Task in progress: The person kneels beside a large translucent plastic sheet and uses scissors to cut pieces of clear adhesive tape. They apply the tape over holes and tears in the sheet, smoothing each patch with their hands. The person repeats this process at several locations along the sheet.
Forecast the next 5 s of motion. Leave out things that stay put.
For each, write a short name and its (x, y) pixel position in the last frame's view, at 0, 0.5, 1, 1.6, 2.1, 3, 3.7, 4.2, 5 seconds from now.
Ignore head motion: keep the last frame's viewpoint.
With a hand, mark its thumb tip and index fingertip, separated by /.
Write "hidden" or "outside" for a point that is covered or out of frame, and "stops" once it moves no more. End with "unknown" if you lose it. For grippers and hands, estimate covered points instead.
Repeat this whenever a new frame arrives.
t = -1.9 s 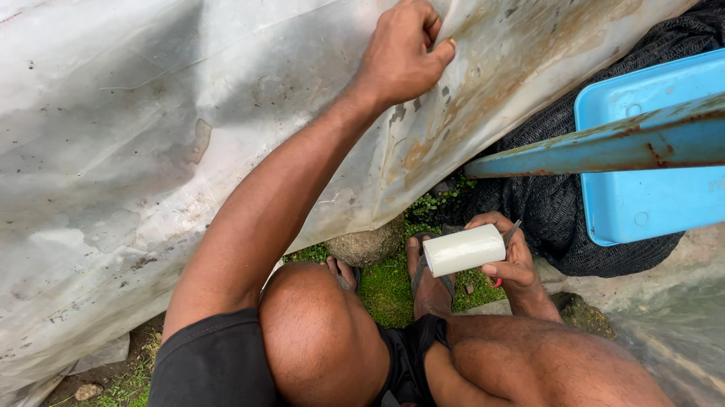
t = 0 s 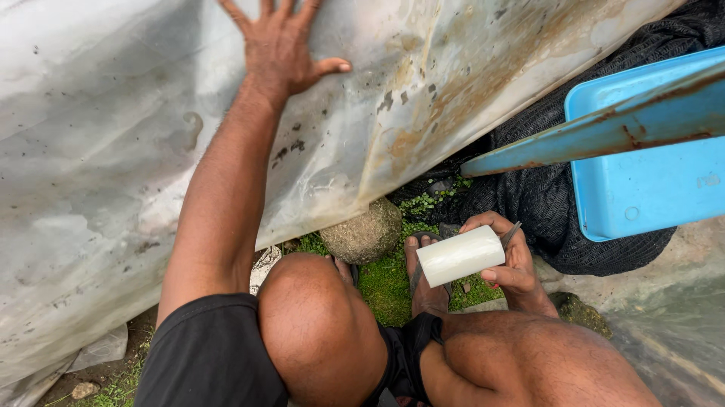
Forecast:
large translucent plastic sheet: (232, 130) (233, 134) (235, 138) (194, 154) stops
roll of clear adhesive tape: (460, 256) (475, 253) (465, 248) (447, 224) (425, 196) (335, 214) (294, 248) (311, 262) (317, 280)
red-handled scissors: (503, 251) (515, 252) (506, 248) (480, 224) (457, 206) (401, 182) (400, 207) (387, 216) (347, 229)
right hand: (489, 273)/(468, 230) (499, 270)/(483, 228) (491, 266)/(473, 223) (468, 240)/(452, 199) (445, 212)/(433, 174) (364, 243)/(337, 176) (366, 277)/(336, 209) (368, 296)/(351, 214) (356, 317)/(350, 244)

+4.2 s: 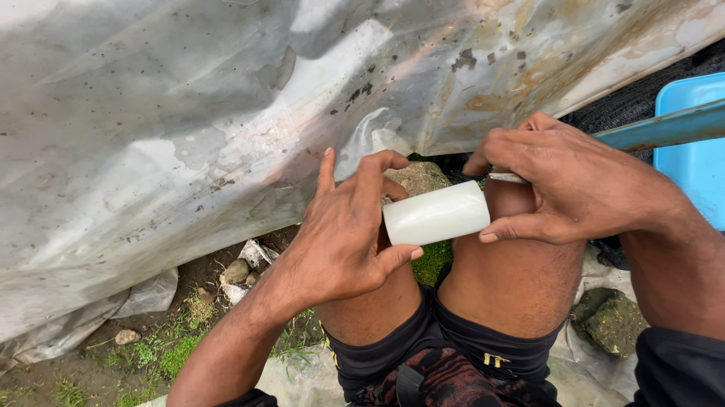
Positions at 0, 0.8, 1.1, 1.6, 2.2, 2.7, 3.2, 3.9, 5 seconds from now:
roll of clear adhesive tape: (436, 215) (439, 232) (438, 227) (438, 222) (440, 214) (440, 214) (440, 214) (442, 214) (445, 182)
red-handled scissors: (519, 179) (480, 187) (481, 194) (481, 186) (625, 212) (559, 149) (570, 143) (525, 162) (479, 119)
left hand: (413, 253)/(398, 159) (412, 261)/(426, 176) (412, 251)/(422, 170) (414, 255)/(426, 168) (299, 183)/(299, 140) (377, 113)/(420, 144) (390, 107)/(421, 145) (425, 195)/(413, 196) (411, 155)/(410, 164)
right hand: (491, 249)/(475, 176) (486, 265)/(474, 202) (490, 273)/(478, 200) (487, 254)/(479, 190) (554, 240)/(550, 167) (507, 129)/(489, 154) (512, 108)/(490, 132) (485, 190)/(485, 167) (454, 164)/(470, 158)

